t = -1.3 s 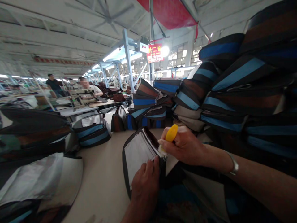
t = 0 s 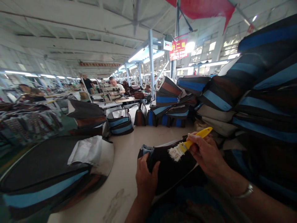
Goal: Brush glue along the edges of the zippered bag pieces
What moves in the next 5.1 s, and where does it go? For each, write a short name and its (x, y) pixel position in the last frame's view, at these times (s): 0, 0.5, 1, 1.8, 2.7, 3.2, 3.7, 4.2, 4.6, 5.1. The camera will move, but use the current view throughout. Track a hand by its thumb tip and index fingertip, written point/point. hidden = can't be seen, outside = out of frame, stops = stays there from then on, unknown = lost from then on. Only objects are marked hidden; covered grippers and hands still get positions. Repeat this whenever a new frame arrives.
yellow-handled glue brush: (189, 144) (176, 132) (187, 131) (215, 133) (183, 144) (191, 132) (184, 138) (196, 127) (201, 139) (191, 149)
blue-striped bag piece, dark and white lining: (166, 167) (177, 168) (177, 167) (157, 155) (164, 161) (164, 161) (165, 162) (163, 156) stops
left hand: (154, 163)/(147, 155) (164, 156)/(164, 152) (162, 155)/(161, 153) (141, 144)/(142, 140) (170, 162)/(171, 164) (165, 163)/(166, 161) (167, 161)/(167, 163) (171, 163)/(173, 157) (180, 167)/(182, 165) (183, 171)/(185, 171)
right hand: (189, 135)/(192, 140) (175, 126)/(176, 132) (176, 131)/(176, 135) (213, 127)/(210, 130) (180, 141)/(180, 146) (182, 134)/(182, 139) (179, 135)/(180, 141) (186, 126)/(188, 132) (192, 143)/(199, 149) (187, 148)/(193, 153)

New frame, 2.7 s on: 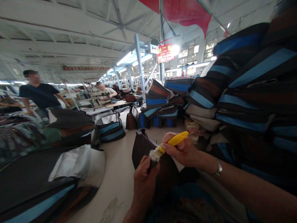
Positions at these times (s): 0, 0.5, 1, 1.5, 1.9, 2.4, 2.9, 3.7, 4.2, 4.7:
yellow-handled glue brush: (168, 145) (175, 133) (167, 140) (178, 128) (183, 139) (176, 149) (188, 141) (161, 144) (153, 142) (175, 135)
blue-striped bag piece, dark and white lining: (153, 164) (153, 164) (154, 164) (152, 159) (156, 161) (154, 159) (158, 167) (163, 173) (166, 171) (157, 164)
left hand: (159, 164)/(160, 166) (154, 165)/(156, 163) (156, 164)/(156, 165) (160, 165)/(161, 159) (168, 167)/(170, 165) (171, 171)/(173, 171) (130, 160)/(125, 161) (147, 165)/(147, 161) (147, 165)/(148, 161) (135, 151)/(134, 149)
right hand: (164, 143)/(166, 147) (166, 136)/(167, 140) (162, 137)/(164, 143) (168, 128)/(171, 134) (174, 144)/(182, 149) (172, 149)/(178, 153) (182, 137)/(183, 141) (155, 141)/(156, 146) (151, 141)/(152, 144) (171, 133)/(170, 136)

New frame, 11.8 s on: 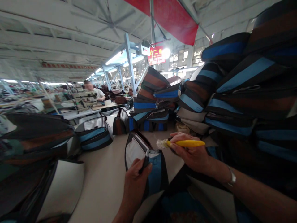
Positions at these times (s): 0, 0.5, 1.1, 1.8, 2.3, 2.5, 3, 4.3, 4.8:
yellow-handled glue brush: (179, 144) (176, 149) (189, 141) (177, 150) (175, 154) (152, 164) (145, 166) (142, 151) (191, 144)
blue-striped bag piece, patterned lining: (146, 164) (146, 165) (146, 164) (148, 164) (139, 173) (132, 173) (130, 170) (147, 202) (139, 190)
left hand: (152, 164)/(152, 170) (149, 166)/(149, 173) (153, 169)/(154, 160) (160, 174)/(163, 165) (129, 176)/(123, 171) (116, 185)/(113, 187) (126, 180)/(119, 175) (122, 180)/(123, 173) unknown
right hand: (171, 147)/(169, 146) (171, 147)/(170, 147) (179, 142)/(178, 142) (168, 155)/(171, 160) (172, 149)/(174, 153) (156, 156)/(161, 163) (148, 156)/(153, 163) (135, 154)/(135, 159) (187, 140)/(185, 141)

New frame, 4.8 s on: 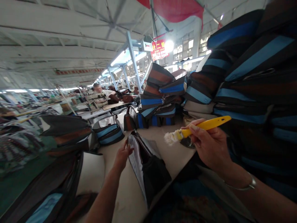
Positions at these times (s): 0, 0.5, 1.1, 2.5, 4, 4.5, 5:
yellow-handled glue brush: (196, 129) (185, 147) (173, 146) (173, 146) hidden (198, 125) (200, 122)
blue-striped bag piece, patterned lining: (153, 172) (147, 166) (149, 166) (148, 166) hidden hidden (150, 157)
right hand: (193, 126)/(191, 127) (183, 144)/(183, 146) (164, 147)/(167, 151) (165, 147)/(170, 150) unknown

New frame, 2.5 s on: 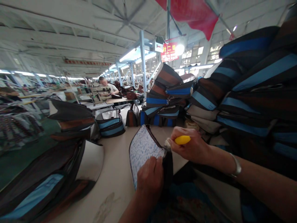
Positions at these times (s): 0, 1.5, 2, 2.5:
yellow-handled glue brush: (177, 141) hidden (199, 129) (203, 126)
blue-striped bag piece, patterned lining: (149, 158) hidden hidden (151, 151)

